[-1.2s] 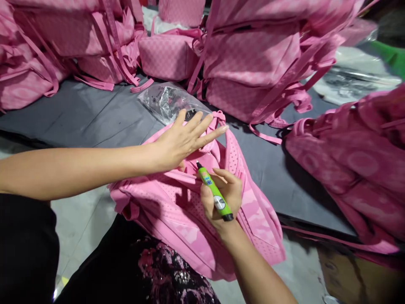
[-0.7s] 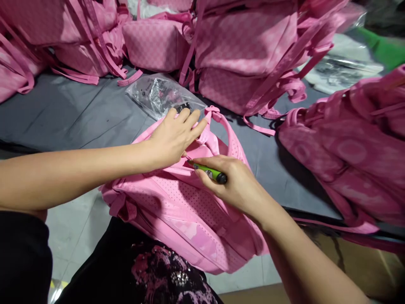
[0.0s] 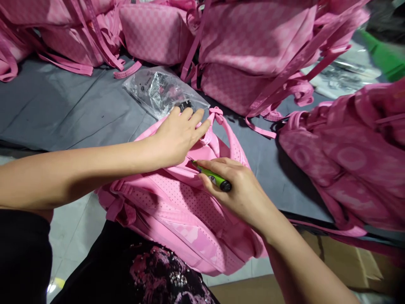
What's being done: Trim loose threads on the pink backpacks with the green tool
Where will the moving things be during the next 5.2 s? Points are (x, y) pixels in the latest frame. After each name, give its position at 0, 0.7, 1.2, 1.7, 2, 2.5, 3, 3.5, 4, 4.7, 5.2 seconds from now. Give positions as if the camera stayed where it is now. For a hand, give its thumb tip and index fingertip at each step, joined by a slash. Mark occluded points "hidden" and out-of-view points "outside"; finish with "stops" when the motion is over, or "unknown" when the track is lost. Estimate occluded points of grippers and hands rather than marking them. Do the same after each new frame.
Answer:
green thread trimming tool: (213, 177) (204, 179) (152, 184) (144, 174) (143, 172) (147, 173) (149, 174) (142, 171) (135, 172) (136, 173) (187, 113)
pink backpack: (187, 207) (202, 213) (182, 215) (181, 208) (181, 204) (180, 200) (180, 196) (175, 189) (169, 189) (164, 190) (161, 190)
left hand: (189, 148)/(210, 121) (189, 149)/(208, 121) (118, 176)/(121, 125) (122, 163)/(137, 129) (123, 159)/(139, 128) (126, 160)/(140, 128) (124, 159)/(141, 130) (127, 155)/(142, 128) (124, 157)/(142, 128) (118, 154)/(141, 130) (115, 151)/(143, 130)
right hand: (202, 173)/(192, 165) (191, 176)/(183, 166) (142, 184)/(136, 178) (134, 177)/(128, 169) (135, 175)/(127, 166) (138, 174)/(131, 164) (140, 177)/(132, 167) (130, 170)/(129, 164) (125, 169)/(123, 161) (125, 168)/(123, 166) (186, 114)/(186, 113)

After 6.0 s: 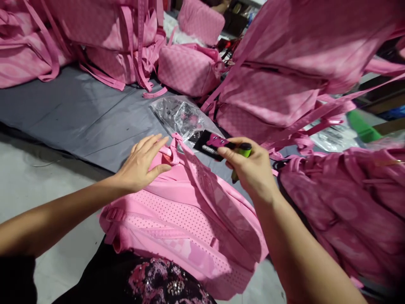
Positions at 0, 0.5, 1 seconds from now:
green thread trimming tool: (243, 150) (195, 177) (163, 181)
pink backpack: (187, 220) (180, 241) (183, 225)
black and pink tag: (215, 144) (176, 168) (155, 178)
left hand: (169, 166)/(170, 139) (154, 178)/(157, 162) (141, 189)/(133, 166)
right hand: (217, 146)/(221, 143) (196, 174)/(186, 172) (164, 182)/(162, 183)

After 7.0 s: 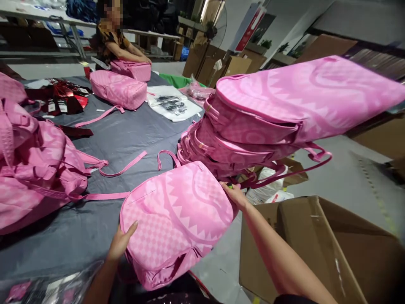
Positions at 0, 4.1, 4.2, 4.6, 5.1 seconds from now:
pink shark-print backpack: hidden (63, 272) (63, 277) (52, 296) (72, 301)
left hand: (137, 219)/(128, 214) (113, 195)/(112, 192) (106, 204)/(106, 193) outside outside

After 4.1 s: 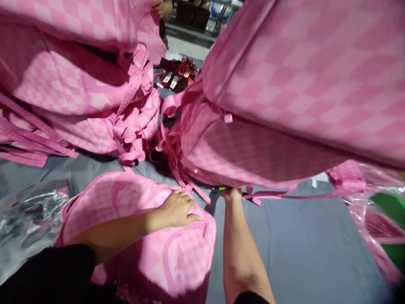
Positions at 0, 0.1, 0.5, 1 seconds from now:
pink shark-print backpack: (142, 236) (144, 243) (134, 248) (139, 261)
left hand: (203, 219)/(196, 208) (197, 224)/(197, 210) (59, 258)/(58, 243) (74, 258)/(54, 241)

